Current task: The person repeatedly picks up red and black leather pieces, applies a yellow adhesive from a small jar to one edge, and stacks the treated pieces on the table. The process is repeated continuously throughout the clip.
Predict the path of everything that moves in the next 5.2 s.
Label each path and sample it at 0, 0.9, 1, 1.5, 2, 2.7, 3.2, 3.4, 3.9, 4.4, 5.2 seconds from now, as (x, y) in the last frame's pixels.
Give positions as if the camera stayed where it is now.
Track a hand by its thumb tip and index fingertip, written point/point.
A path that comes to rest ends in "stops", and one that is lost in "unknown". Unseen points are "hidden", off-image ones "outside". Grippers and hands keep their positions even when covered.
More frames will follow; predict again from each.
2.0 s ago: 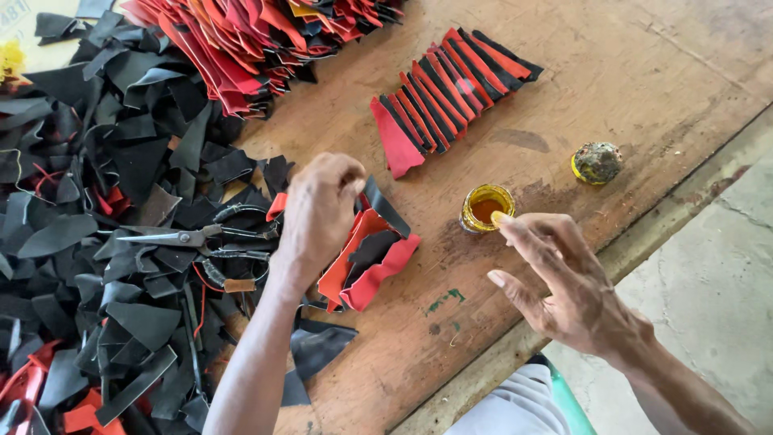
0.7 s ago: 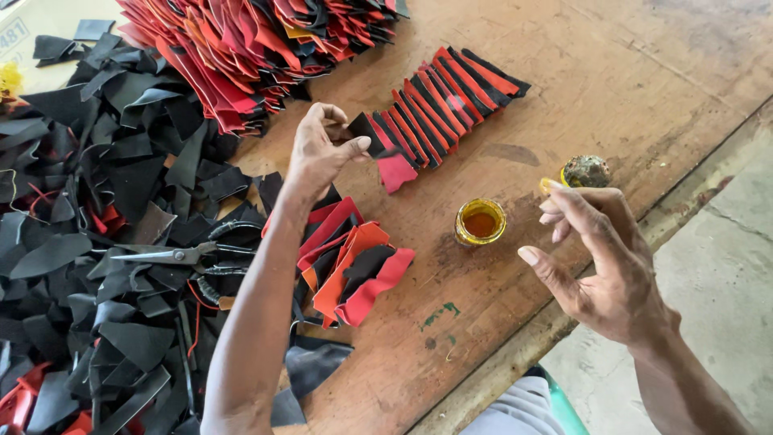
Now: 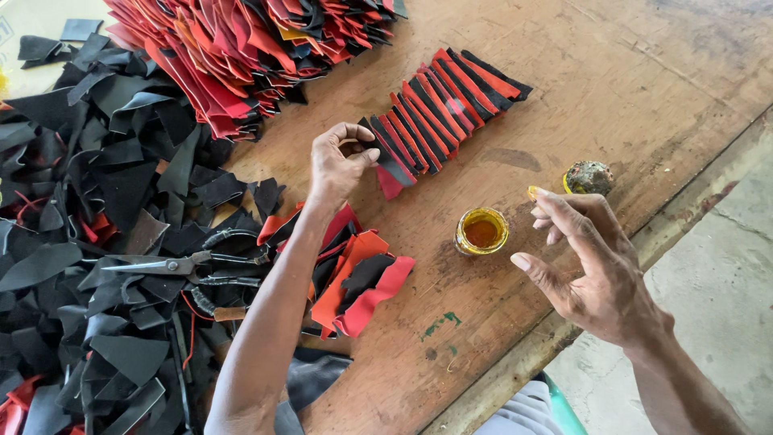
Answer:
red leather piece: (377, 296) (377, 296) (377, 296) (377, 296) (377, 296) (399, 280) (370, 301) (377, 302) (377, 315) (373, 290) (360, 266)
left hand: (377, 153)/(372, 136) (396, 173)/(378, 146) (399, 174)/(378, 147) (404, 181)/(372, 142) (385, 172)/(369, 143) (374, 319)/(394, 285) (369, 293)/(369, 265) (371, 299)/(373, 264) (372, 307)/(376, 271) (367, 320)/(363, 242) (360, 314)/(343, 223)
right hand: (518, 261)/(540, 189) (516, 266)/(533, 197) (515, 266)/(533, 198) (509, 279)/(525, 212) (520, 287)/(540, 215) (487, 282)/(472, 242) (560, 257)/(636, 203) (444, 352)/(447, 276) (411, 348)/(401, 245) (411, 357)/(387, 293) (403, 356)/(377, 323)

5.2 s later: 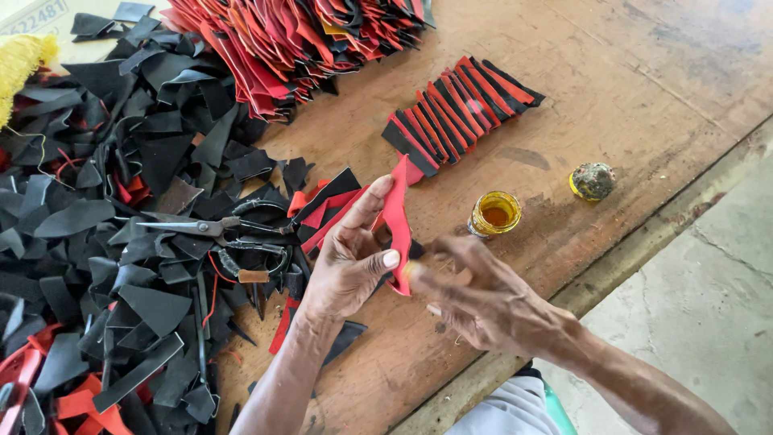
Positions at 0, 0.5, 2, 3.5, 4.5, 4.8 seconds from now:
red leather piece: (397, 225) (404, 242) (412, 201) (403, 148) (408, 155) (411, 160)
left hand: (399, 262)/(386, 184) (398, 280)/(400, 197) (394, 224)/(415, 205) (381, 142)/(382, 134) (413, 159)/(398, 153) (426, 173)/(395, 142)
right hand: (429, 314)/(410, 276) (457, 269)/(430, 246) (476, 241)/(504, 145) (423, 183)/(439, 129) (418, 182)/(429, 132) (453, 154)/(462, 106)

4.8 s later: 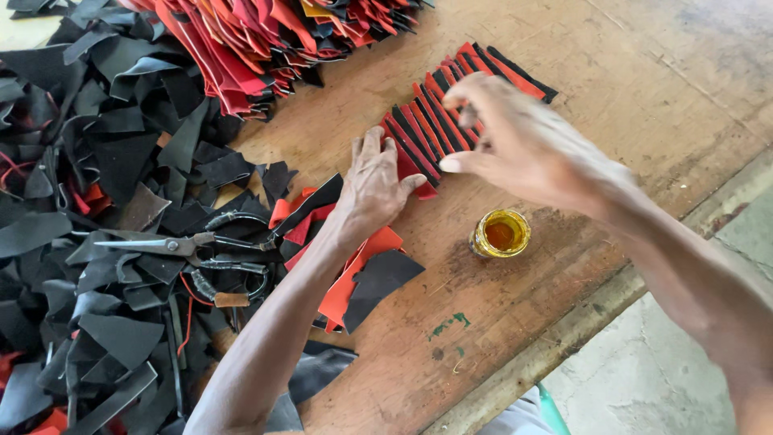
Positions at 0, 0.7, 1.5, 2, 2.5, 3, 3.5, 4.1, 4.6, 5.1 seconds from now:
angular black leather piece: (379, 282) (379, 282) (379, 282) (402, 311) (395, 286) (397, 291) (398, 301) (379, 280) (384, 287) (377, 310)
left hand: (422, 177)/(387, 141) (419, 181)/(382, 132) (396, 285)/(384, 264) (382, 314)/(388, 290) (390, 299)/(386, 264) (400, 318)/(399, 271) (403, 334)/(402, 265) (391, 326)/(377, 242) (391, 338)/(383, 251) (395, 332)/(392, 291)
right hand: (455, 166)/(466, 109) (503, 230)/(504, 176) (535, 299)/(510, 242) (522, 287)/(502, 242) (585, 301)/(658, 233) (438, 356)/(440, 245) (435, 347)/(434, 259) (426, 353)/(407, 324) (442, 318)/(409, 298) (488, 245)/(501, 182)

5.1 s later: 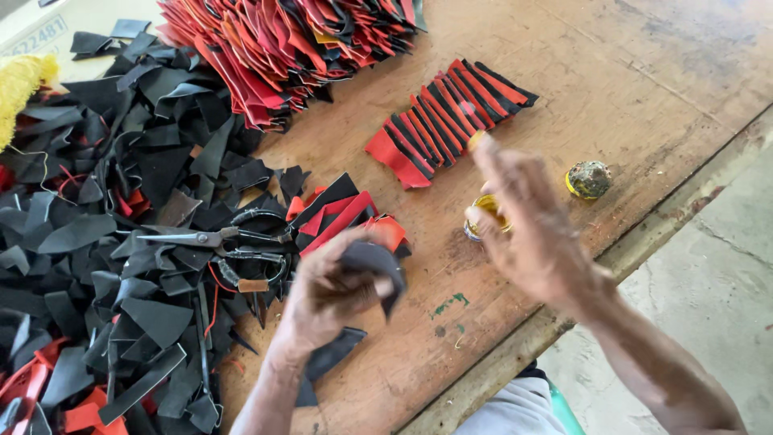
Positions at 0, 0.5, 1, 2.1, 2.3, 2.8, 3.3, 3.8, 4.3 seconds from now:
angular black leather piece: (378, 268) (407, 189) (378, 158) (402, 164) (391, 165) stops
metal scissors with black handles: (210, 239) (210, 239) (210, 239) (210, 239) (210, 239) (210, 239) (210, 239) (209, 236) (155, 264)
left hand: (394, 288)/(389, 247) (389, 238)/(404, 187) (380, 154)/(369, 122) (412, 172)/(393, 136) (404, 157)/(387, 118) (385, 247)/(346, 186) (308, 198)/(304, 171) (313, 284)/(264, 183) (251, 300)/(239, 215)
right hand: (475, 214)/(477, 150) (449, 256)/(483, 145) (447, 298)/(463, 217) (445, 324)/(446, 259) (449, 326)/(450, 260) (507, 262)/(492, 206) (383, 276)/(381, 213) (383, 273)/(377, 204) (384, 262)/(382, 191)

